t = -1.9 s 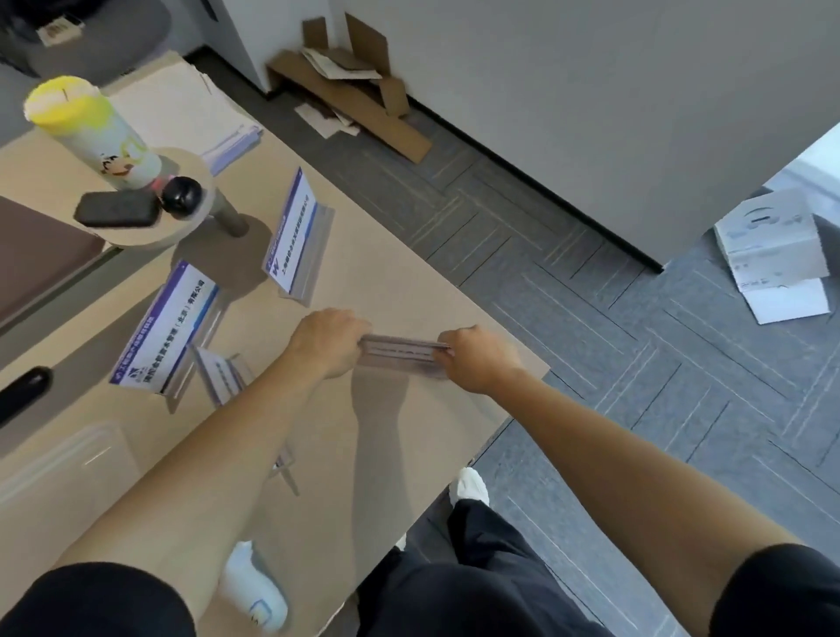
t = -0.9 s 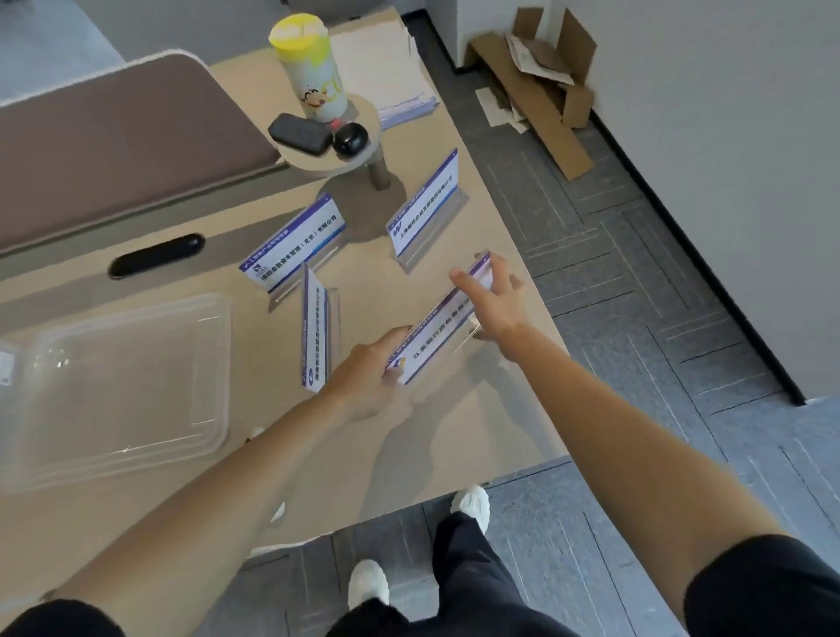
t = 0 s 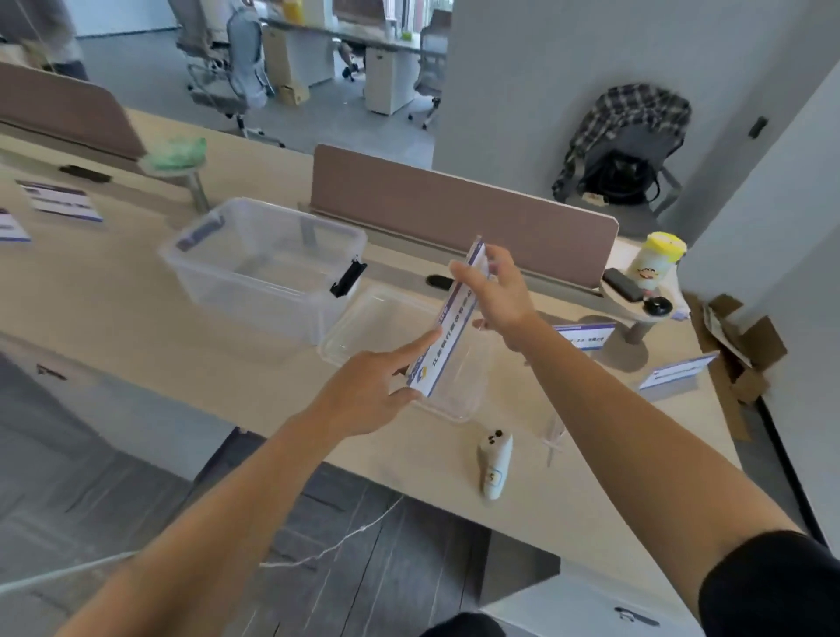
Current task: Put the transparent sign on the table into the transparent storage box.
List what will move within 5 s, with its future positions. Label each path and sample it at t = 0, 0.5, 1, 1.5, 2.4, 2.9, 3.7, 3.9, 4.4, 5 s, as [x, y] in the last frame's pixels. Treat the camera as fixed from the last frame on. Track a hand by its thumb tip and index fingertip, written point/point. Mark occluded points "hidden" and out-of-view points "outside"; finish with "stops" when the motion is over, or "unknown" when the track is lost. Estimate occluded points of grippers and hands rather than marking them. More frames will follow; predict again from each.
acrylic sign with purple and white card: [449, 322] [302, 269] [250, 222] [225, 201] [259, 271] [251, 270] [242, 267] [236, 264] [227, 265] [227, 264]
left hand: [424, 388]/[437, 322] [280, 332]/[274, 268] [216, 258]/[218, 208] [172, 230]/[181, 199] [202, 238]/[204, 223] [202, 237]/[205, 222] [186, 232]/[204, 222] [188, 236]/[201, 224] [186, 246]/[198, 227] [186, 246]/[199, 225]
right hand: [457, 263]/[476, 252] [291, 211]/[312, 199] [246, 171]/[267, 167] [211, 152]/[239, 147] [253, 231]/[263, 225] [233, 255]/[260, 228] [210, 257]/[248, 232] [204, 256]/[241, 229] stops

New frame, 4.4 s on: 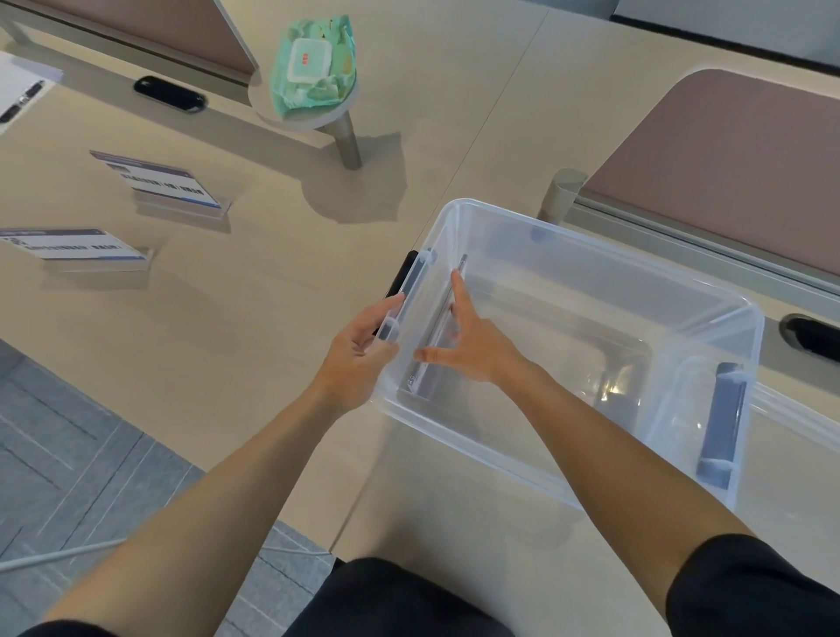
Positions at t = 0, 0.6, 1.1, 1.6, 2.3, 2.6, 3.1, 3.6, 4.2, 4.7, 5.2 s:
left hand: [393, 347]/[407, 302] [391, 345]/[408, 299] [480, 376]/[496, 345] outside outside outside outside outside outside outside unknown
right hand: [410, 355]/[452, 268] [409, 354]/[455, 268] [591, 401]/[601, 389] outside outside outside outside outside outside outside outside

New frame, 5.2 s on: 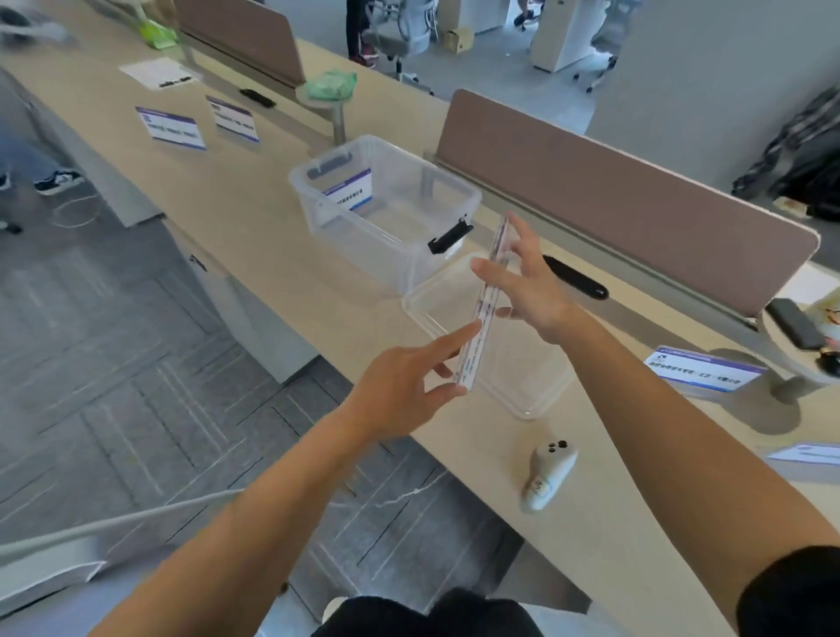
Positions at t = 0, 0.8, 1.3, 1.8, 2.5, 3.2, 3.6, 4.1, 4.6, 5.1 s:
acrylic sign with purple and white card: [484, 306] [364, 160] [355, 116] [364, 147] [368, 217] [370, 207] [365, 204] [356, 200] stops
left hand: [469, 385]/[479, 313] [343, 219]/[351, 169] [325, 158]/[333, 119] [324, 166]/[332, 153] [329, 172]/[337, 162] stops
right hand: [479, 257]/[509, 216] [344, 117]/[378, 93] [346, 86]/[382, 63] [355, 119]/[387, 101] [362, 182]/[388, 190] [347, 201]/[383, 188] [340, 199]/[377, 182] [331, 195]/[368, 177] stops

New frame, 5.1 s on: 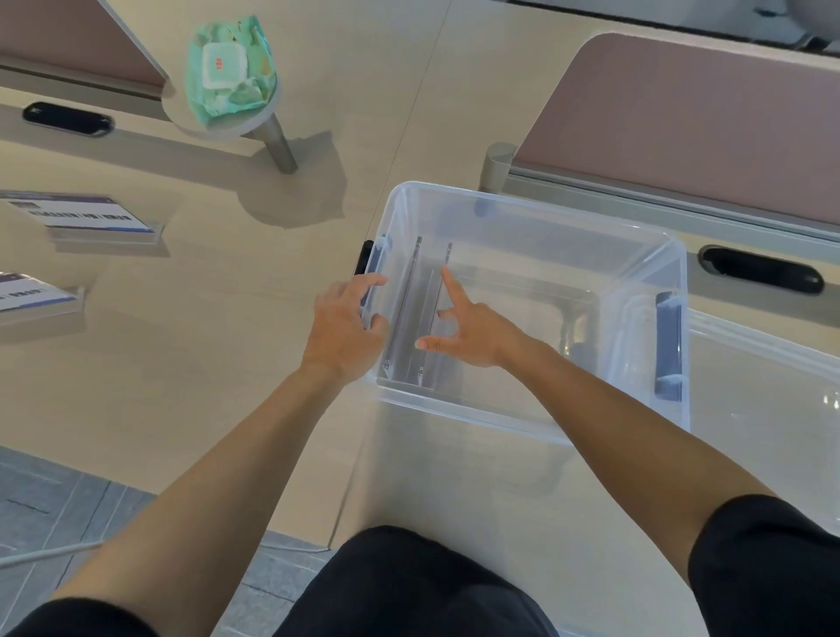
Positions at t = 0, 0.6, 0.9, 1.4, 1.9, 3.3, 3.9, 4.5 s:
left hand: [376, 315]/[387, 277] [495, 376]/[509, 352] [674, 491]/[685, 474] outside outside outside outside outside
right hand: [414, 343]/[441, 266] [672, 452]/[695, 434] outside outside outside outside outside outside

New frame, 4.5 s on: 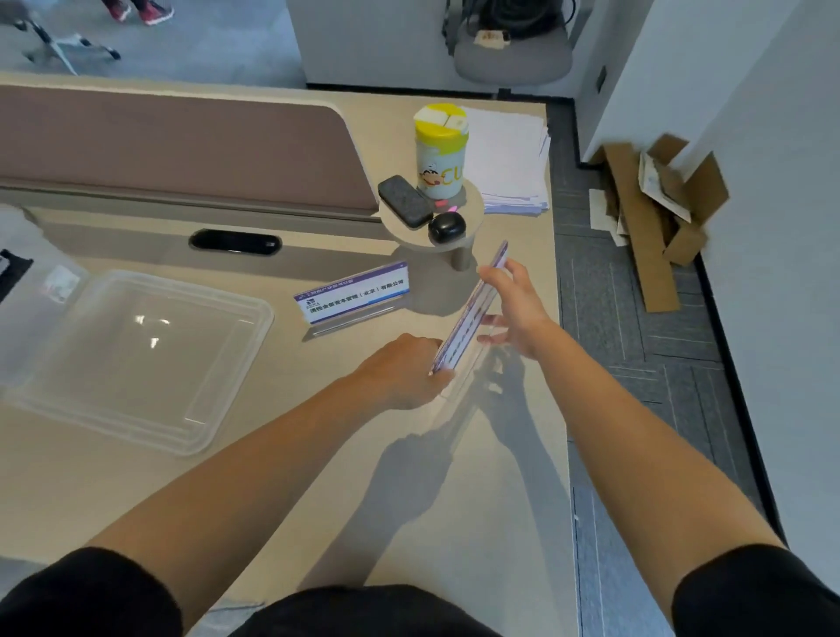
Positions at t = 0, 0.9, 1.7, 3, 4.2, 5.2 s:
acrylic sign with purple and white card: [470, 313] outside outside outside outside outside
left hand: [453, 367]/[445, 348] outside outside outside stops
right hand: [478, 267]/[496, 261] outside outside outside outside outside

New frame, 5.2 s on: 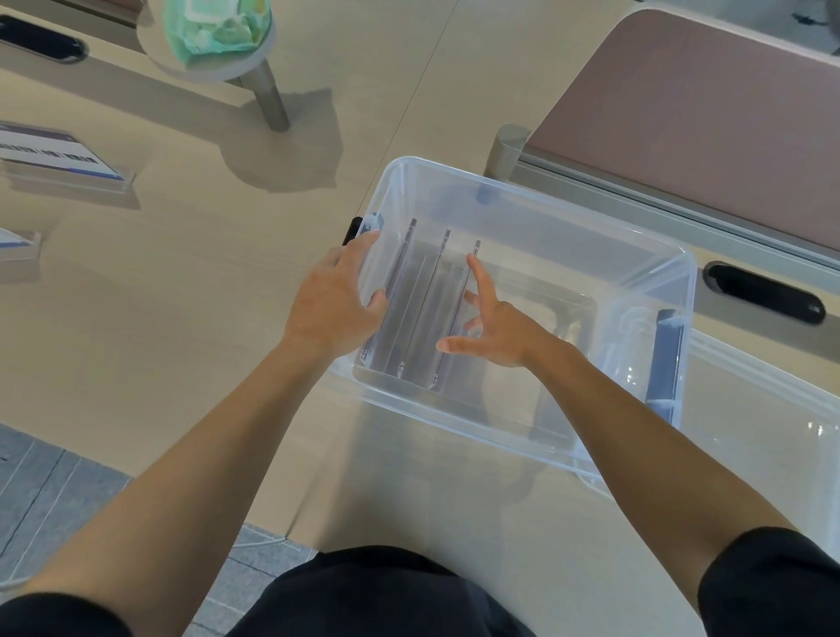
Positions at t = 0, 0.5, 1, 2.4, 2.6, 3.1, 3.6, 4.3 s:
left hand: [379, 286]/[373, 227] [378, 295]/[371, 239] [508, 370]/[513, 333] outside outside outside outside outside
right hand: [432, 344]/[465, 254] [470, 325]/[483, 276] [718, 459]/[726, 419] outside outside outside outside outside

